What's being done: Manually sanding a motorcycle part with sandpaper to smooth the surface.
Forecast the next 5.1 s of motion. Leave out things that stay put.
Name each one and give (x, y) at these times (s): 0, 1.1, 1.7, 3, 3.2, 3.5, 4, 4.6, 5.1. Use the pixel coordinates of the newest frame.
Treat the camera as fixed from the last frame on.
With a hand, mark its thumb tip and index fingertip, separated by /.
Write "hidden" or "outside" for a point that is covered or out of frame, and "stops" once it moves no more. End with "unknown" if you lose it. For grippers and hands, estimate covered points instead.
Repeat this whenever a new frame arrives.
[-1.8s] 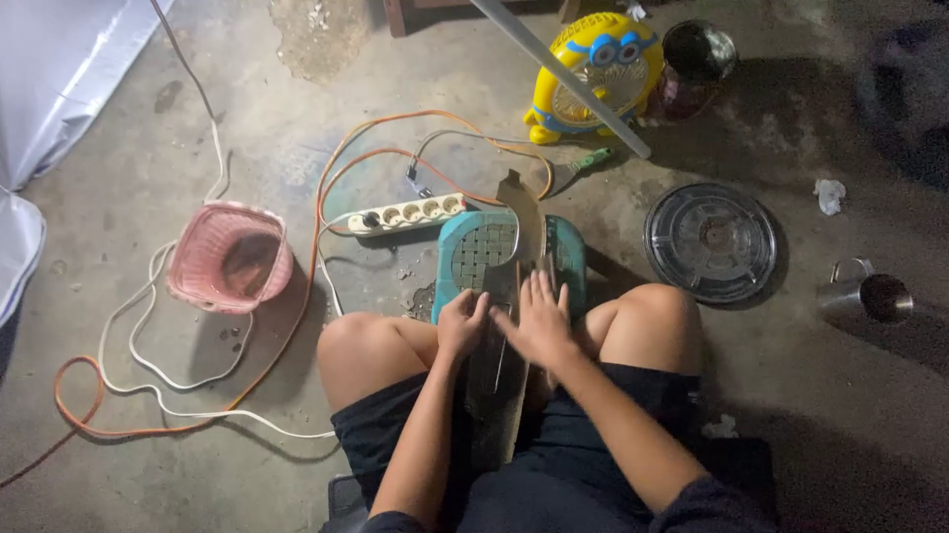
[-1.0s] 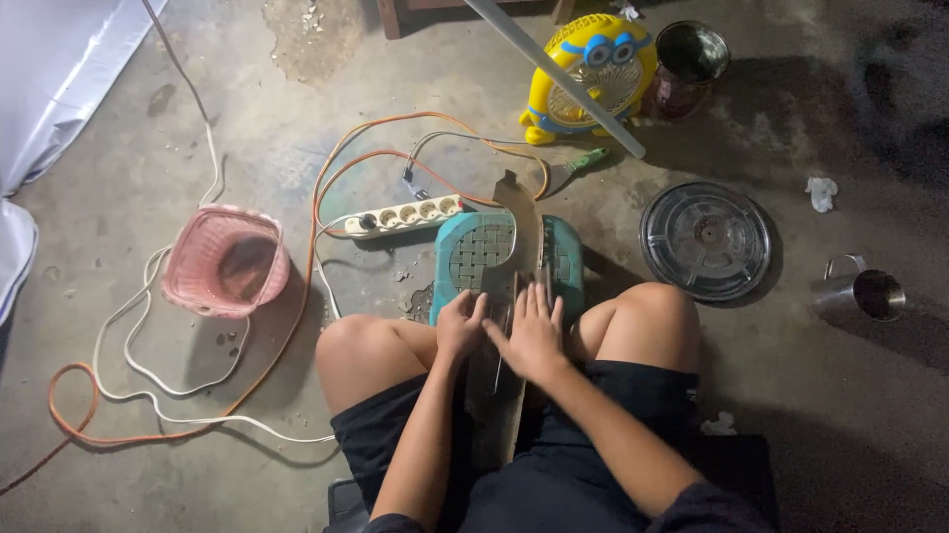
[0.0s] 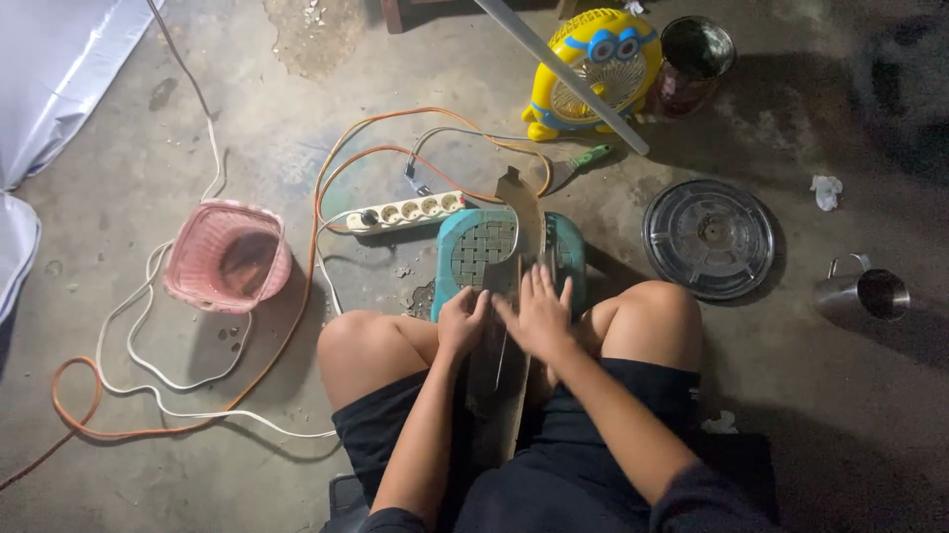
folded sandpaper: (535, 272) (537, 234) (533, 219) (531, 223) (533, 231) (535, 277) (533, 260) (531, 272) (534, 234)
right hand: (495, 296)/(525, 275) (496, 270)/(528, 238) (491, 242)/(523, 219) (496, 253)/(524, 224) (491, 266)/(524, 235) (494, 313)/(526, 284) (492, 294)/(524, 264) (489, 309)/(519, 279) (498, 263)/(525, 236)

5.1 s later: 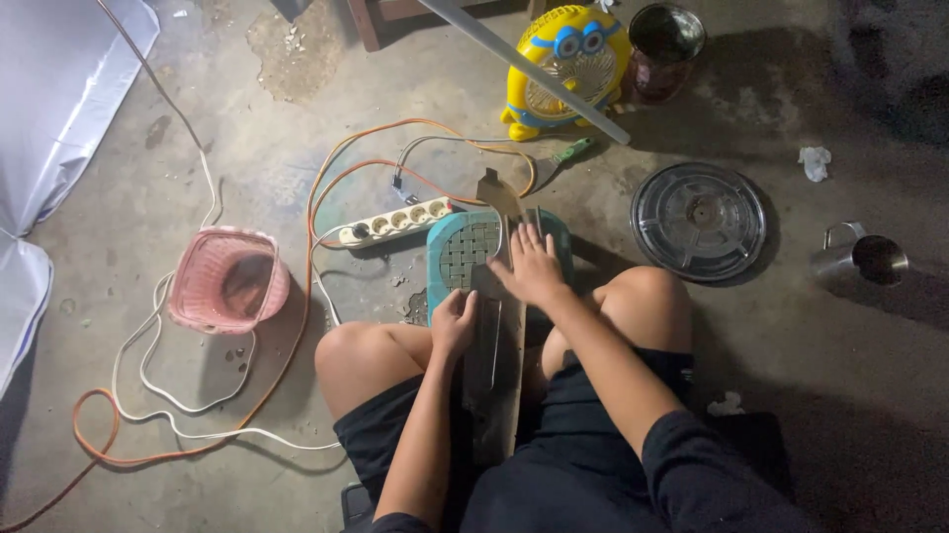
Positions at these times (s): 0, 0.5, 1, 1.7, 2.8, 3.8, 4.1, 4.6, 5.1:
folded sandpaper: (523, 230) (521, 289) (521, 271) (523, 263) (524, 233) (522, 245) (521, 282) (519, 269) (521, 221)
right hand: (489, 262)/(515, 233) (481, 325)/(513, 295) (485, 307)/(513, 277) (488, 296)/(516, 269) (483, 268)/(516, 237) (479, 285)/(514, 250) (479, 321)/(515, 287) (478, 313)/(512, 276) (485, 251)/(515, 224)

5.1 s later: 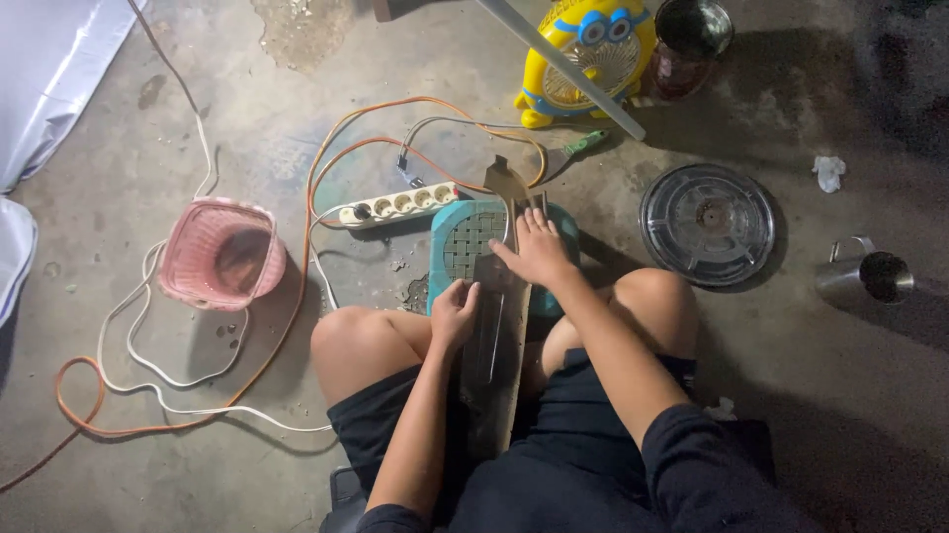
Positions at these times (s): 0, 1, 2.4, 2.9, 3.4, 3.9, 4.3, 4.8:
folded sandpaper: (529, 215) (523, 279) (530, 240) (532, 229) (523, 300) (529, 239) (532, 240) (520, 302)
right hand: (491, 244)/(522, 217) (476, 321)/(514, 286) (488, 270)/(520, 243) (490, 258)/(522, 232) (483, 341)/(517, 308) (488, 276)/(520, 243) (495, 267)/(522, 244) (473, 348)/(512, 312)

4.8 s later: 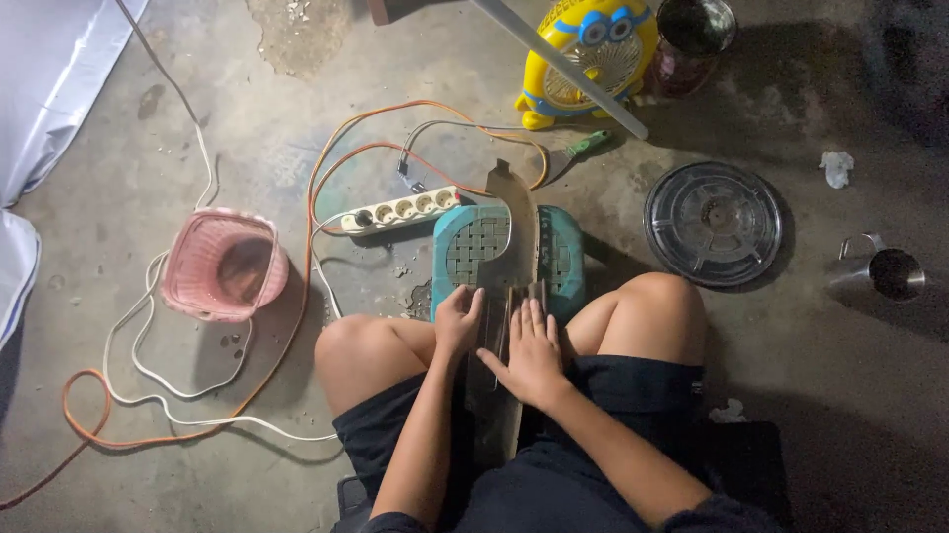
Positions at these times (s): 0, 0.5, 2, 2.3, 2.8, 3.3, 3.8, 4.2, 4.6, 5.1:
folded sandpaper: (525, 303) (533, 231) (533, 241) (531, 291) (534, 260) (533, 220) (533, 290) (535, 240) (538, 236) (540, 228)
right hand: (478, 351)/(517, 313) (491, 268)/(523, 235) (494, 274)/(525, 245) (490, 330)/(523, 299) (492, 295)/(522, 263) (497, 244)/(524, 221) (493, 324)/(524, 297) (495, 284)/(527, 253) (513, 266)/(531, 265) (540, 228)/(548, 224)

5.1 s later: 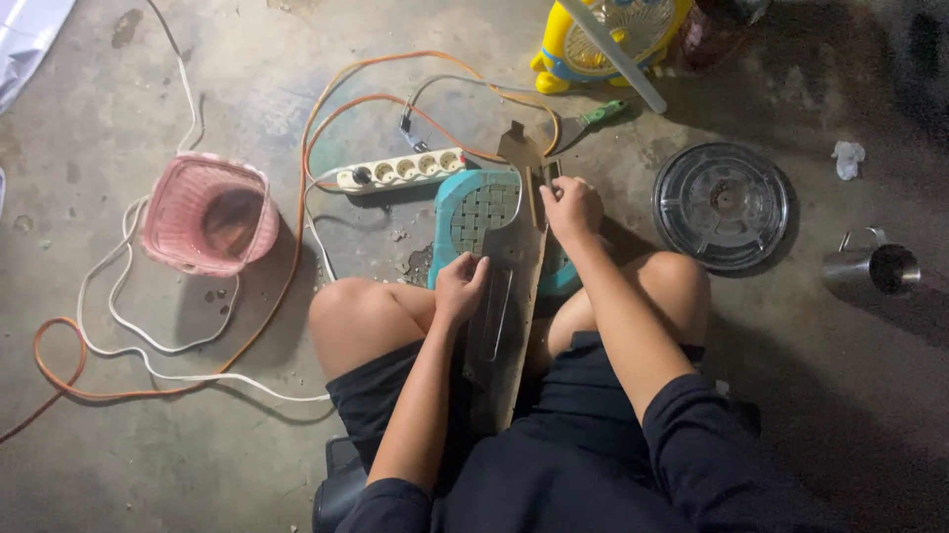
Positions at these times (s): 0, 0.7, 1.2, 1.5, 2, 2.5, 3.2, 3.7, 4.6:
folded sandpaper: (544, 190) (546, 207) (540, 250) (547, 192) (533, 245) (537, 216) (535, 218) (528, 183) (523, 165)
right hand: (544, 189)/(553, 186) (542, 211)/(550, 207) (503, 275)/(536, 250) (495, 219)/(542, 184) (483, 286)/(526, 257) (484, 253)/(526, 226) (485, 251)/(521, 227) (493, 211)/(523, 191) (491, 201)/(520, 169)

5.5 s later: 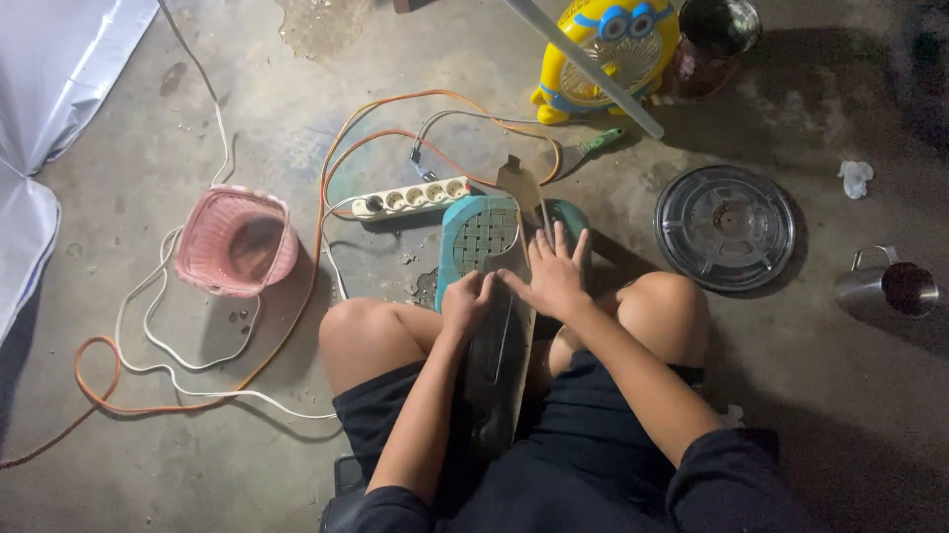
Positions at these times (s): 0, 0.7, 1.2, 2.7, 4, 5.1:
folded sandpaper: (538, 228) (538, 225) (524, 212) (531, 244) (516, 241) (522, 203)
right hand: (500, 274)/(534, 244) (500, 271)/(534, 240) (491, 240)/(523, 219) (491, 274)/(521, 234) (474, 278)/(508, 248) (481, 238)/(510, 196)

